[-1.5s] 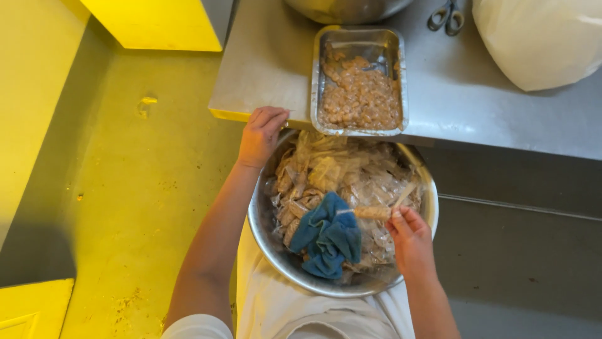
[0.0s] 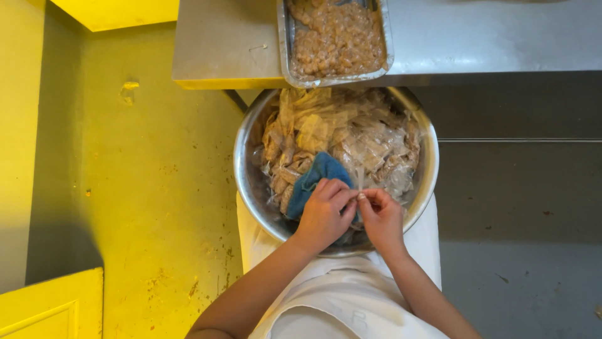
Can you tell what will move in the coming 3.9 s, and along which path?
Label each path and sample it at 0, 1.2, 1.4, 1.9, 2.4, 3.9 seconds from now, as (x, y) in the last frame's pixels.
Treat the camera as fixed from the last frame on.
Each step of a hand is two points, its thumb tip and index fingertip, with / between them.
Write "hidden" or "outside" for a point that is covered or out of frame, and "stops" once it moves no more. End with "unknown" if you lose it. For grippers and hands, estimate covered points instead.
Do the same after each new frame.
blue cloth: (317, 181) (327, 207) (340, 209) (340, 220) (341, 225) (341, 225)
small plastic-wrapped sausage: (360, 205) (361, 221) (376, 214) (355, 217) (367, 187) hidden
left hand: (354, 199)/(358, 195) (344, 191)/(338, 175) (348, 188)/(342, 190) (335, 198)/(338, 208) (359, 208)/(374, 184) (387, 183)/(388, 170)
right hand: (362, 196)/(359, 195) (365, 203)/(356, 206) (378, 200)/(370, 200) (347, 215)/(344, 217) (378, 185)/(375, 181) (403, 181)/(398, 175)

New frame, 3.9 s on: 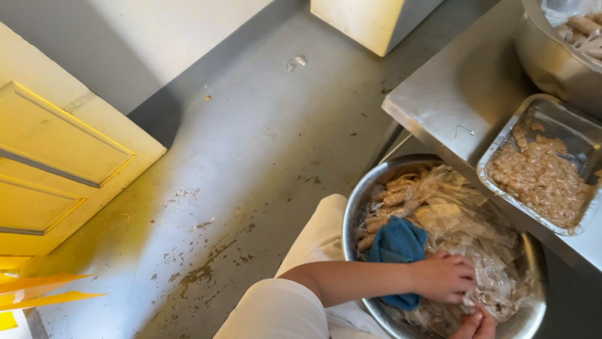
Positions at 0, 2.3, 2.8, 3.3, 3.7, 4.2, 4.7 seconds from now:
small plastic-wrapped sausage: hidden hidden (424, 279) (429, 293) (468, 320) outside (456, 287)
left hand: (465, 301)/(473, 293) (465, 291)/(477, 282) (453, 223)/(453, 235) (465, 254)/(477, 247) (438, 289)/(438, 283) (497, 178)/(525, 172) (470, 290)/(479, 285)
right hand: (480, 314)/(477, 305) (466, 284)/(470, 271) (451, 263)/(444, 263) (437, 274)/(426, 271) (427, 289)/(423, 286) outside (462, 280)/(462, 280)

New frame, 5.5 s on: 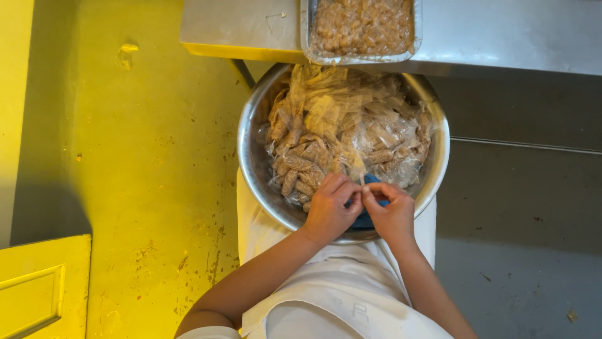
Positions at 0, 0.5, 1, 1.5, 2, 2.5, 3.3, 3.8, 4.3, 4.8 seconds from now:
blue cloth: (369, 202) (369, 202) (369, 202) (369, 202) (369, 202) (368, 203) (367, 193) (396, 195) (356, 201) (361, 191)
small plastic-wrapped sausage: (365, 196) (371, 202) (377, 209) (377, 203) (399, 203) (408, 201) (407, 194) (407, 190) hidden hidden
small plastic-wrapped sausage: hidden hidden (357, 166) (353, 209) (354, 206) hidden hidden hidden hidden hidden
left hand: (359, 191)/(361, 191) (353, 201)/(353, 195) (365, 173)/(365, 160) (330, 158)/(328, 147) (359, 191)/(354, 185) (362, 182)/(352, 183) (362, 178)/(363, 181) (411, 204)/(398, 163) unknown
right hand: (365, 191)/(366, 188) (357, 202)/(359, 196) (383, 188)/(374, 191) (384, 187)/(373, 189) (408, 186)/(396, 187) (423, 182)/(410, 182) (365, 205)/(361, 212) (426, 181)/(422, 176) (370, 196)/(363, 183) (380, 178)/(394, 155)

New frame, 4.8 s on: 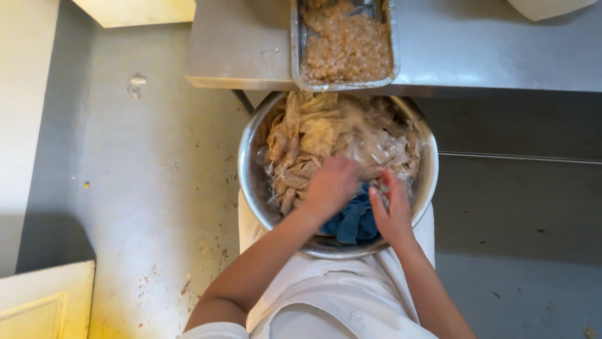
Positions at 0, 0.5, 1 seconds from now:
left hand: (355, 178)/(355, 170) (373, 234)/(376, 225) (373, 225)/(369, 220)
right hand: (374, 191)/(387, 169) (391, 206)/(389, 200) (392, 200)/(395, 188)

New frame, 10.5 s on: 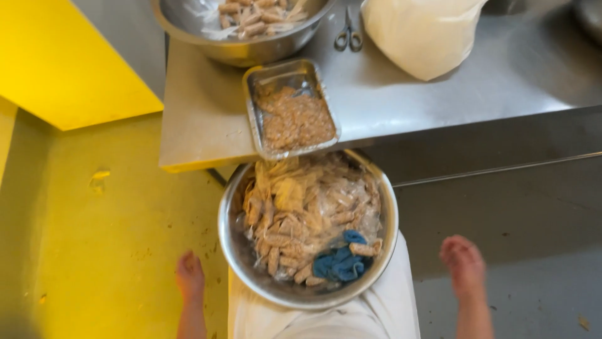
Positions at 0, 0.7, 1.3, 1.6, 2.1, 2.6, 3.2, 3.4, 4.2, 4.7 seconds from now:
small plastic-wrapped sausage: hidden hidden (340, 239) (330, 265) (315, 263) (345, 257) (382, 250) (394, 248) (341, 218) (328, 239)
left hand: (187, 251)/(181, 245) (339, 203)/(343, 197) (340, 226)/(346, 222) (320, 213)/(323, 214) (280, 187)/(288, 196) (328, 253)/(336, 233) (343, 253)/(340, 243) (312, 183)/(309, 186) (325, 222)/(334, 236) (326, 223)/(330, 232)
right hand: (451, 251)/(453, 243) (333, 289)/(325, 289) (340, 239)/(331, 236) (328, 228)/(320, 231) (316, 242)/(308, 244) (333, 241)/(326, 250) (350, 246)/(346, 252) (391, 241)/(380, 250) (334, 209)/(332, 215) (334, 228)/(333, 228)

